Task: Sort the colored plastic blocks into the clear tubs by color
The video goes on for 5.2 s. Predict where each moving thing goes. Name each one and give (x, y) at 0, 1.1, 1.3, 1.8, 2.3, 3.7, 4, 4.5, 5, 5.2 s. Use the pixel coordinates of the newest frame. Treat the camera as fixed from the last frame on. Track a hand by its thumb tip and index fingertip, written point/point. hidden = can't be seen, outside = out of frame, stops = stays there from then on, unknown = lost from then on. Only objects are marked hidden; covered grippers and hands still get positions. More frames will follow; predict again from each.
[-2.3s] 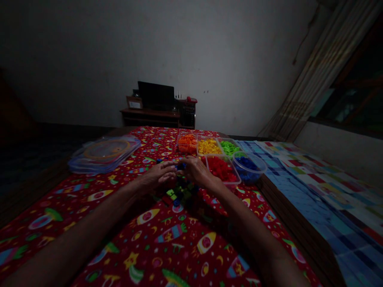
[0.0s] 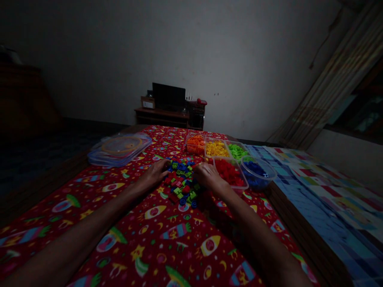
blue plastic block: hidden (185, 167) (187, 169) (251, 149) hidden hidden hidden hidden hidden hidden
blue plastic block: hidden hidden hidden hidden hidden hidden hidden hidden (190, 170) (201, 164)
left hand: (171, 172)/(173, 165) (184, 170)/(182, 175) (185, 169)/(182, 175) (164, 183)/(167, 178) (171, 170)/(171, 168) (193, 187)/(195, 188) (188, 186)/(192, 184) (186, 178)/(187, 178) (188, 173)/(187, 177) (189, 172)/(188, 176)
right hand: (196, 174)/(197, 175) (191, 175)/(183, 168) (193, 172)/(188, 173) (250, 152)/(247, 148) (231, 153)/(228, 155) (247, 151)/(245, 149) (246, 154)/(244, 152) (201, 180)/(199, 182) (193, 179)/(189, 173) (203, 169)/(200, 163)

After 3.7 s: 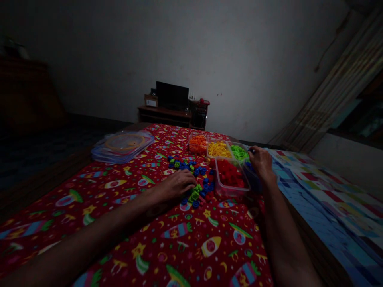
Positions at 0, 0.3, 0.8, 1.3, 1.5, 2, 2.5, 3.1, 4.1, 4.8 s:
blue plastic block: hidden hidden hidden (192, 170) (203, 164) (249, 149) hidden hidden hidden hidden
left hand: (195, 187)/(197, 188) (190, 186)/(193, 184) (188, 178)/(189, 177) (190, 173)/(189, 176) (191, 172)/(190, 176) (205, 212)/(211, 204) (194, 192)/(195, 191) (192, 182)/(193, 183) (176, 179)/(180, 179) (169, 189)/(169, 191)
right hand: (250, 153)/(248, 151) (249, 156)/(246, 153) (203, 181)/(201, 182) (195, 178)/(191, 173) (206, 169)/(202, 163) (248, 152)/(248, 147) (255, 156)/(255, 151) (207, 181)/(201, 181) (192, 189)/(190, 188) (229, 166)/(228, 166)

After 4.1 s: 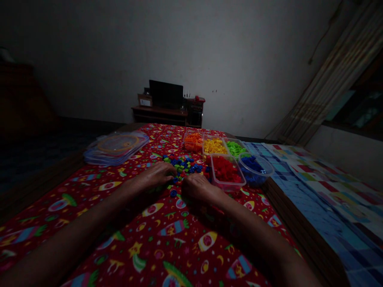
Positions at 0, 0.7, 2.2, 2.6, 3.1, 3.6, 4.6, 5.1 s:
pile of mixed plastic blocks: (182, 170) (182, 170) (182, 170) (182, 170) (182, 170) (182, 170) (174, 173) (173, 177)
blue plastic block: hidden hidden hidden (186, 170) (221, 148) hidden hidden hidden
left hand: (172, 178)/(176, 178) (164, 188)/(164, 190) (174, 182)/(175, 186) (188, 174)/(185, 179) (185, 179)/(186, 179) (170, 196)/(177, 195) (169, 162)/(172, 157) (181, 158)/(185, 160)
right hand: (188, 187)/(186, 186) (224, 162)/(223, 162) (194, 187)/(191, 188) (188, 178)/(185, 174) (220, 152)/(217, 153) (250, 151)/(250, 149) (197, 183)/(191, 175) (184, 166)/(188, 163)

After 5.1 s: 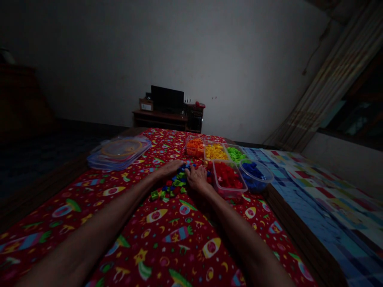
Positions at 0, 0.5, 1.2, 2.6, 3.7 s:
left hand: (184, 163)/(187, 165) (171, 163)/(175, 163) (170, 170)/(176, 168) stops
right hand: (186, 172)/(190, 168) (194, 174)/(197, 175) (185, 169)/(187, 175) (193, 188)/(196, 176) (202, 186)/(197, 183)

